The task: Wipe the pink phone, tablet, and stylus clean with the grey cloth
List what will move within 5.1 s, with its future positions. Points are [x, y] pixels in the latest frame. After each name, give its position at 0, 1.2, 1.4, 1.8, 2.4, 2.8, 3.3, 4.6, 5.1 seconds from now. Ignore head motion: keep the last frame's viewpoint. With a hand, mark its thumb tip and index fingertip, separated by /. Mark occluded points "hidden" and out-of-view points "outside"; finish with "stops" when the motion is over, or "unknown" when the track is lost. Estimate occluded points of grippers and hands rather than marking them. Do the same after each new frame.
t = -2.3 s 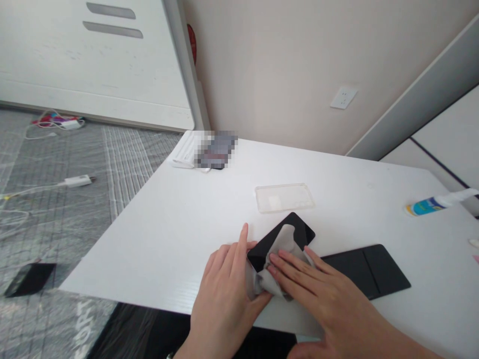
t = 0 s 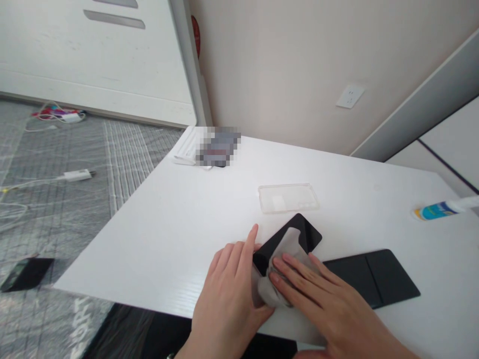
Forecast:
pink phone: [287, 244] [284, 251] [286, 250] [285, 249] [287, 244] [299, 239] [287, 254] [287, 251] [288, 245]
grey cloth: [284, 267] [312, 240] [281, 247] [304, 256] [287, 266] [275, 251] [301, 231] [296, 231] [312, 253]
left hand: [260, 287]/[256, 229] [269, 287]/[257, 229] [268, 285]/[258, 229] [265, 286]/[259, 230] [261, 286]/[261, 230] [262, 284]/[260, 232] [272, 284]/[262, 231] [269, 283]/[261, 231] [271, 285]/[272, 241]
right hand: outside/[272, 274] [305, 289]/[308, 233] [262, 334]/[270, 239] [301, 324]/[297, 252] [294, 347]/[285, 269] [260, 346]/[267, 248] [285, 290]/[293, 230] [287, 307]/[289, 232] [311, 297]/[304, 245]

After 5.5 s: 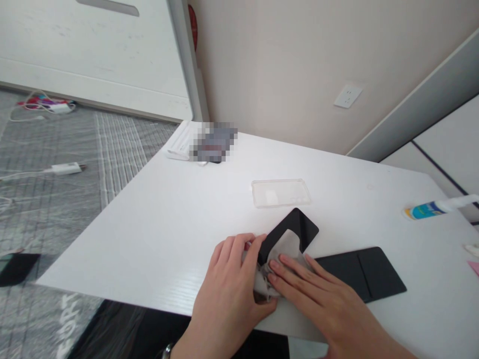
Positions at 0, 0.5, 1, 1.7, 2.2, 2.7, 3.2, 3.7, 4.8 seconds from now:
pink phone: [286, 237] [289, 236] [285, 244] [282, 251] [291, 250] [279, 237] [278, 235] [281, 237] [277, 245]
grey cloth: [280, 264] [277, 260] [296, 239] [303, 228] [256, 286] [246, 289] [253, 282] [264, 265] [275, 252]
left hand: [257, 285]/[265, 239] [260, 282]/[265, 239] [262, 280]/[264, 239] [258, 276]/[266, 239] [252, 281]/[267, 261] [247, 275]/[259, 270] [250, 277]/[263, 276] [256, 275]/[265, 261] [254, 273]/[267, 256]
right hand: outside/[271, 277] [276, 354]/[268, 257] [287, 303]/[286, 239] [319, 241]/[300, 221] [289, 294]/[254, 279] [278, 281]/[240, 281] [286, 264]/[257, 244] [291, 258]/[260, 237] [279, 262]/[275, 224]

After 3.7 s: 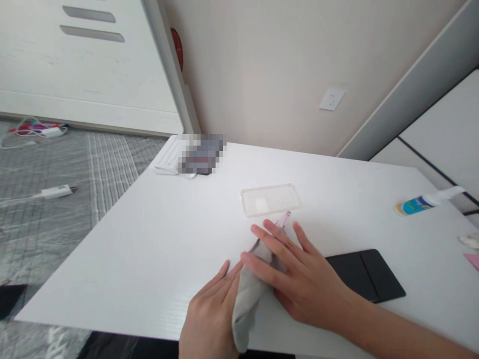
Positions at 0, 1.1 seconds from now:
grey cloth: [253, 279] [264, 264]
right hand: [283, 268]/[246, 250] [269, 274]/[263, 235]

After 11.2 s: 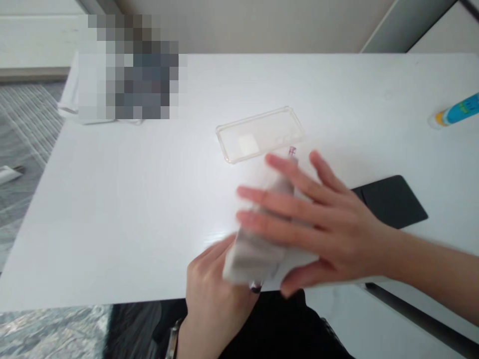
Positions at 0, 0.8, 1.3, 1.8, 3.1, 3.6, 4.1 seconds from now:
pink phone: [266, 228] [267, 233] [267, 225] [269, 225] [279, 213] [272, 221] [268, 230]
grey cloth: [260, 236] [264, 216] [278, 176] [277, 176] [281, 165] [277, 172] [273, 183]
right hand: [281, 294]/[244, 219] [297, 224]/[247, 201] [301, 205]/[255, 178] [297, 206]/[258, 177] [296, 192]/[268, 153] [290, 208]/[254, 187] [289, 215]/[252, 198]

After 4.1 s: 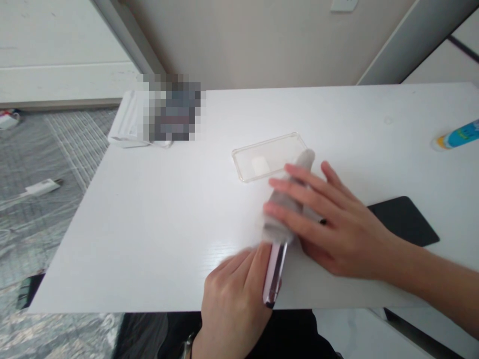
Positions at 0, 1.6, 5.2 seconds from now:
grey cloth: [285, 202] [265, 272] [284, 203]
left hand: [264, 265]/[274, 270] [257, 268]/[266, 287] [263, 266]/[274, 267]
right hand: [300, 233]/[267, 216] [282, 288]/[244, 340] [296, 306]/[261, 226]

